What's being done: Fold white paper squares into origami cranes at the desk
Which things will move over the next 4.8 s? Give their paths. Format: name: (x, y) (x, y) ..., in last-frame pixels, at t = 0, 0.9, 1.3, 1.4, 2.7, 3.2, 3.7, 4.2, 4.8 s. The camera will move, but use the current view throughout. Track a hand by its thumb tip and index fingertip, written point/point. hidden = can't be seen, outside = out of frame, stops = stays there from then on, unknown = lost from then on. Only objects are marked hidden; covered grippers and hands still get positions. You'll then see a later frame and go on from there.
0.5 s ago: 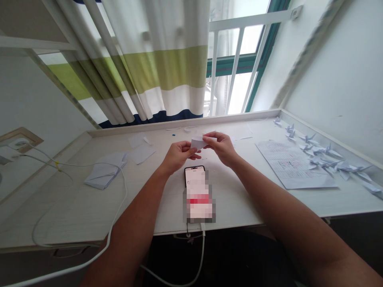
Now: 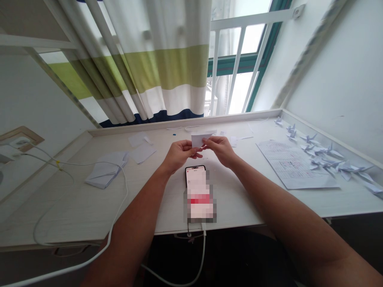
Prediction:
folded white paper triangle: (199, 141) (195, 148) (195, 147) (195, 148) (195, 150) (194, 143) (209, 181) (219, 235) hidden
left hand: (203, 148)/(200, 146) (196, 139)/(194, 141) (196, 139)/(194, 140) (196, 139)/(194, 140) (196, 140)/(195, 144) (195, 134)/(195, 137) (215, 162)/(215, 163) (208, 225)/(206, 202) unknown
right hand: (203, 139)/(202, 143) (202, 140)/(201, 138) (206, 135)/(203, 139) (205, 135)/(204, 140) (201, 141)/(202, 142) (204, 134)/(201, 131) (213, 155)/(214, 163) (297, 206)/(279, 211) unknown

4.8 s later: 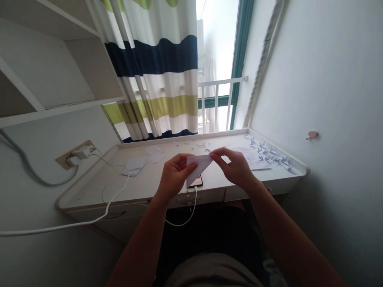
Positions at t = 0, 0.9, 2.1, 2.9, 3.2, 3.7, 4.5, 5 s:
folded white paper triangle: (197, 166) (198, 168) (200, 170) (204, 180) (203, 182) (206, 183) (207, 173) (206, 165)
left hand: (199, 164)/(195, 157) (201, 169)/(198, 160) (195, 172)/(198, 171) (202, 180)/(204, 178) (202, 179)/(204, 179) (204, 180)/(207, 179) (208, 181)/(210, 181) (207, 180)/(210, 188)
right hand: (211, 155)/(209, 156) (209, 167)/(208, 156) (212, 168)/(208, 168) (210, 177)/(209, 178) (211, 177)/(211, 178) (207, 179)/(208, 179) (223, 158)/(214, 168) (204, 174)/(203, 184)

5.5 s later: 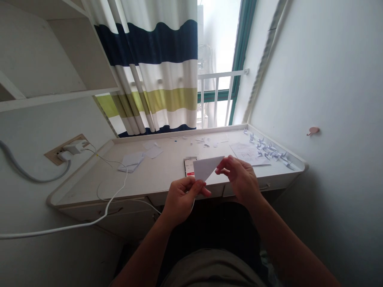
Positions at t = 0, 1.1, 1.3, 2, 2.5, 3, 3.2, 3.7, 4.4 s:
folded white paper triangle: (205, 167) (209, 186) (208, 187) (211, 191) (208, 192) (208, 176) (212, 186) (217, 205) (210, 212)
left hand: (203, 179)/(206, 187) (203, 185)/(206, 191) (208, 190)/(212, 192) (207, 194)/(215, 189) (203, 188)/(208, 190) (202, 179)/(201, 179) (203, 182)/(204, 185) (211, 198)/(210, 203) (209, 198)/(208, 200)
right hand: (227, 156)/(219, 164) (218, 184)/(217, 164) (217, 186)/(212, 181) (218, 195)/(211, 195) (220, 189)/(217, 192) (227, 175)/(222, 179) (231, 173)/(224, 185) (220, 195)/(211, 185) (208, 197)/(211, 200)

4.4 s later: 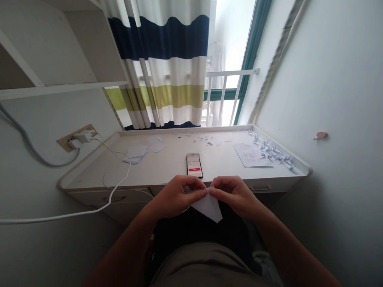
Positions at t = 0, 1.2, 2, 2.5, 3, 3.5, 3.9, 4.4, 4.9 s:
folded white paper triangle: (209, 205) (213, 192) (218, 198) (216, 201) (218, 195) (215, 183) (229, 173) (217, 185) (218, 195)
left hand: (209, 192)/(207, 194) (208, 188)/(215, 192) (203, 196)/(202, 202) (203, 196)/(202, 203) (208, 190)/(213, 194) (208, 182)/(213, 186) (182, 175)/(185, 175) (210, 183)/(214, 188) (210, 191)/(217, 194)
right hand: (208, 191)/(211, 194) (216, 191)/(211, 193) (238, 196)/(231, 203) (227, 205)/(220, 204) (227, 193)/(225, 196) (224, 189)/(218, 186) (253, 178)/(250, 177) (222, 188)/(218, 191) (221, 189)/(214, 185)

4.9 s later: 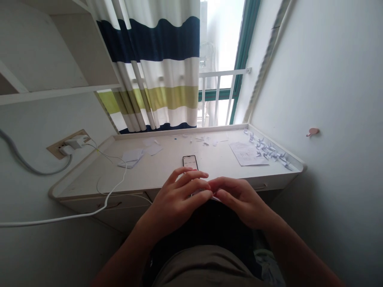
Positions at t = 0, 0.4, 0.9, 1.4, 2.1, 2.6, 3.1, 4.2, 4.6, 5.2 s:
folded white paper triangle: (213, 197) (205, 190) (205, 201) (206, 206) (205, 200) (204, 186) (205, 185) (207, 195) (206, 193) (206, 196)
left hand: (205, 193)/(212, 195) (205, 188)/(201, 166) (205, 191)/(205, 182) (207, 190)/(208, 192) (209, 183)/(206, 186) (208, 167)/(202, 171) (207, 166)/(204, 169) (211, 182)/(206, 183) (207, 180)/(202, 180) (208, 187)/(205, 186)
right hand: (216, 191)/(209, 186) (212, 191)/(207, 172) (209, 190)/(205, 179) (208, 188)/(210, 191) (207, 181)/(211, 188) (205, 166)/(209, 173) (205, 166)/(209, 173) (208, 176)/(215, 183) (208, 174)/(210, 178) (207, 183)/(208, 189)

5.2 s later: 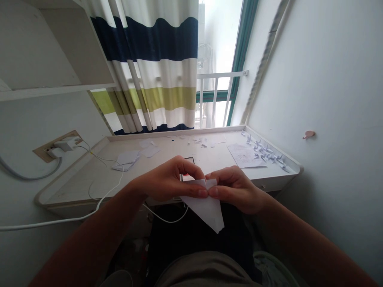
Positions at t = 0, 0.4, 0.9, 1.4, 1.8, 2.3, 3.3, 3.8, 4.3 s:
left hand: (209, 195)/(206, 193) (207, 190)/(202, 189) (209, 203)/(204, 198) (211, 205)/(205, 203) (211, 210)/(205, 210) (212, 204)/(203, 204) (208, 206)/(203, 201) (210, 205)/(207, 200) (210, 204)/(208, 198)
right hand: (207, 192)/(208, 197) (210, 187)/(210, 194) (210, 189)/(215, 195) (209, 192)/(214, 200) (207, 198)/(211, 208) (213, 192)/(213, 202) (208, 197)/(212, 205) (208, 197)/(211, 205) (212, 197)/(215, 204)

